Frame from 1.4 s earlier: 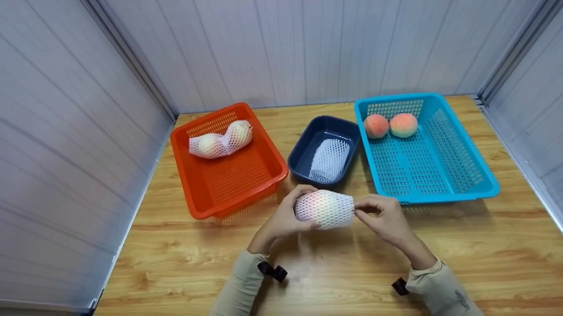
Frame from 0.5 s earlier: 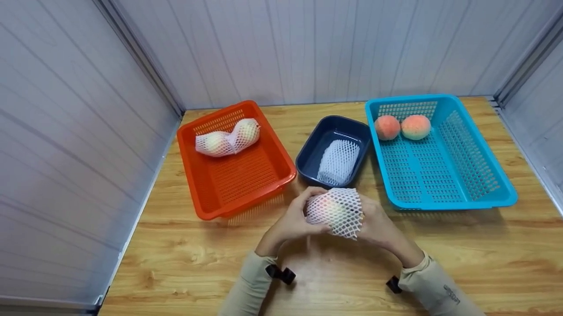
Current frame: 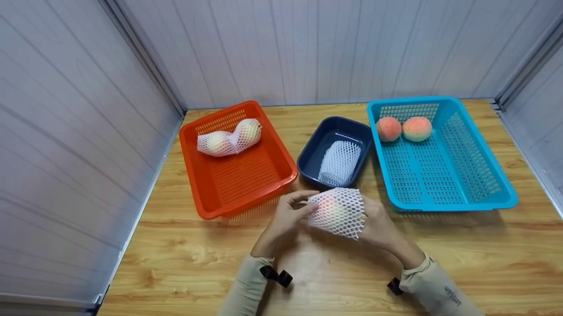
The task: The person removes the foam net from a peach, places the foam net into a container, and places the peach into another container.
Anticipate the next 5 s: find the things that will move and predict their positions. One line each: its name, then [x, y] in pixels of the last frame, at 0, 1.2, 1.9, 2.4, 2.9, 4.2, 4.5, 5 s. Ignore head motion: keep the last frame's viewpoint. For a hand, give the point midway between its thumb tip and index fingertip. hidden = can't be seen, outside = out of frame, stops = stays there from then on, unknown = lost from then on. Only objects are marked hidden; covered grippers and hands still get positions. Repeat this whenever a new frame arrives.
pink and yellow peach: [333, 211] [349, 214] [371, 219] [384, 219] [394, 218] [418, 212] [423, 207] [434, 197]
white foam net: [337, 212] [341, 214] [339, 217] [337, 213] [343, 203] [348, 152] stops
left hand: [315, 199] [317, 203] [315, 206] [313, 204] [317, 195] [331, 158] [335, 161] [339, 165]
right hand: [338, 213] [357, 216] [371, 222] [384, 223] [396, 222] [419, 217] [423, 211] [439, 199]

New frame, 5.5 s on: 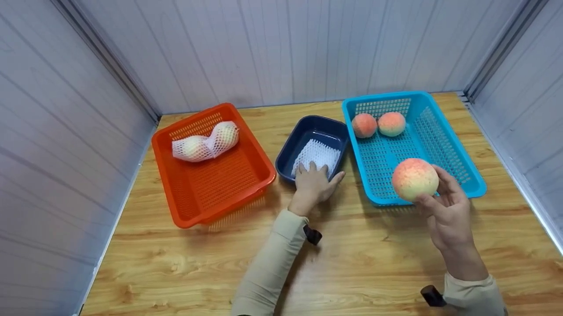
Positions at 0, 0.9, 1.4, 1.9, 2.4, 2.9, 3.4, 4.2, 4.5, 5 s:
pink and yellow peach: [415, 180] [422, 126] [404, 120] [389, 130] [377, 143] [370, 145] stops
left hand: [331, 168] [324, 166] [324, 167] [323, 169] [323, 172] [323, 174] [323, 173] [329, 175] [347, 202] [312, 216]
right hand: [423, 177] [419, 121] [398, 117] [383, 129] [370, 141] [365, 145] [363, 143] [354, 132] [326, 163] [321, 211]

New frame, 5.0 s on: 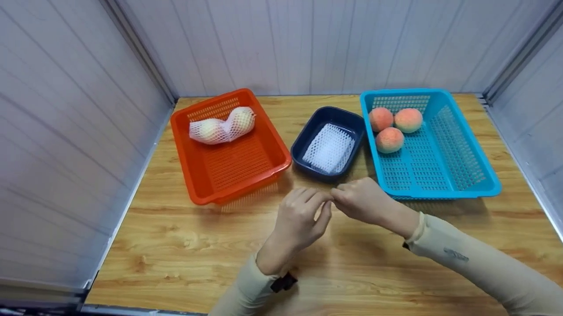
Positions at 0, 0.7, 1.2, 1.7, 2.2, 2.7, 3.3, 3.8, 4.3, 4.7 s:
pale yellow peach with pink blush: [211, 131] [211, 131] [211, 131] [211, 131] [212, 131] [211, 131] [211, 132] [208, 129] [218, 126] [239, 131]
white foam net: [208, 132] [208, 132] [208, 132] [208, 132] [215, 135] [217, 132] [217, 132] [215, 127] [224, 125] [242, 131]
left hand: [328, 200] [286, 181] [253, 155] [227, 128] [222, 120] [218, 127] [213, 130] [213, 125] [221, 125] [237, 131]
right hand: [335, 197] [332, 216] [301, 211] [276, 167] [276, 167] [276, 167] [275, 168] [276, 171] [295, 178] [313, 189]

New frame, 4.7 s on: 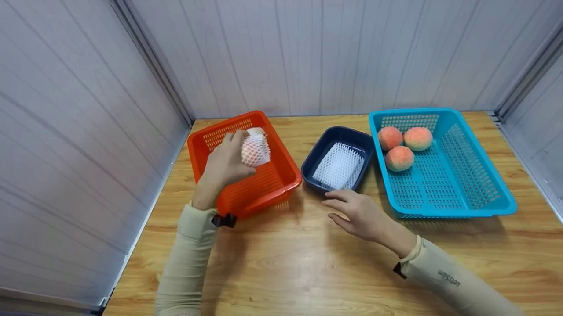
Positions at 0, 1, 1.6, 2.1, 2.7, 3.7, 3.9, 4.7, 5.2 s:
pale yellow peach with pink blush: [251, 151] [330, 216] [337, 218] [341, 217] [340, 219] [338, 221] [338, 223] [332, 225] [331, 225]
white foam net: [254, 151] [336, 216] [342, 220] [344, 219] [340, 219] [342, 223] [342, 224] [336, 225] [333, 227]
left hand: [249, 151] [328, 212] [334, 218] [334, 216] [320, 214] [340, 219] [339, 221] [334, 222] [334, 222]
right hand: [323, 208] [360, 225] [361, 227] [364, 225] [369, 227] [374, 227] [372, 226] [352, 224] [341, 227]

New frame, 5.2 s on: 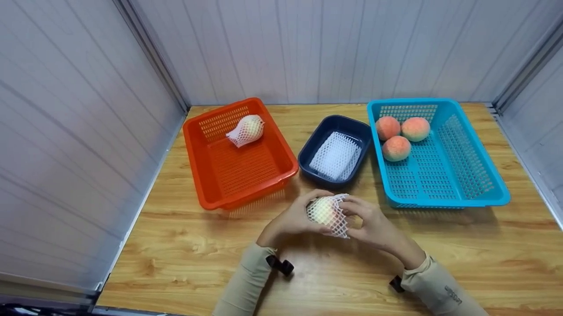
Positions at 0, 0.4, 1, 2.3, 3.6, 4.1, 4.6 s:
pale yellow peach with pink blush: [326, 213] [330, 215] [334, 215] [351, 209] [428, 146] [438, 138] [428, 141]
left hand: [330, 211] [332, 210] [331, 205] [318, 205] [316, 209] stops
right hand: [337, 216] [326, 217] [333, 214] [344, 209] [419, 142] [432, 134] [422, 140]

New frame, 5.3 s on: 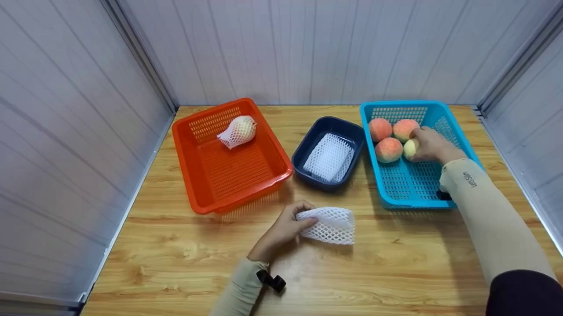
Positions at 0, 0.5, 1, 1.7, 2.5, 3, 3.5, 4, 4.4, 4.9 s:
white foam net: [328, 226] [330, 226] [330, 228] [328, 215] [332, 171] [337, 149] [332, 155] [331, 159] [331, 159] [333, 154]
left hand: [313, 216] [314, 217] [316, 218] [312, 207] [317, 173] [326, 151] [326, 155] [334, 160] [335, 161] [335, 156]
right hand: [407, 146] [403, 146] [403, 139] [398, 144] [384, 188] [381, 201] [378, 203] [374, 200] [373, 202] [378, 199]

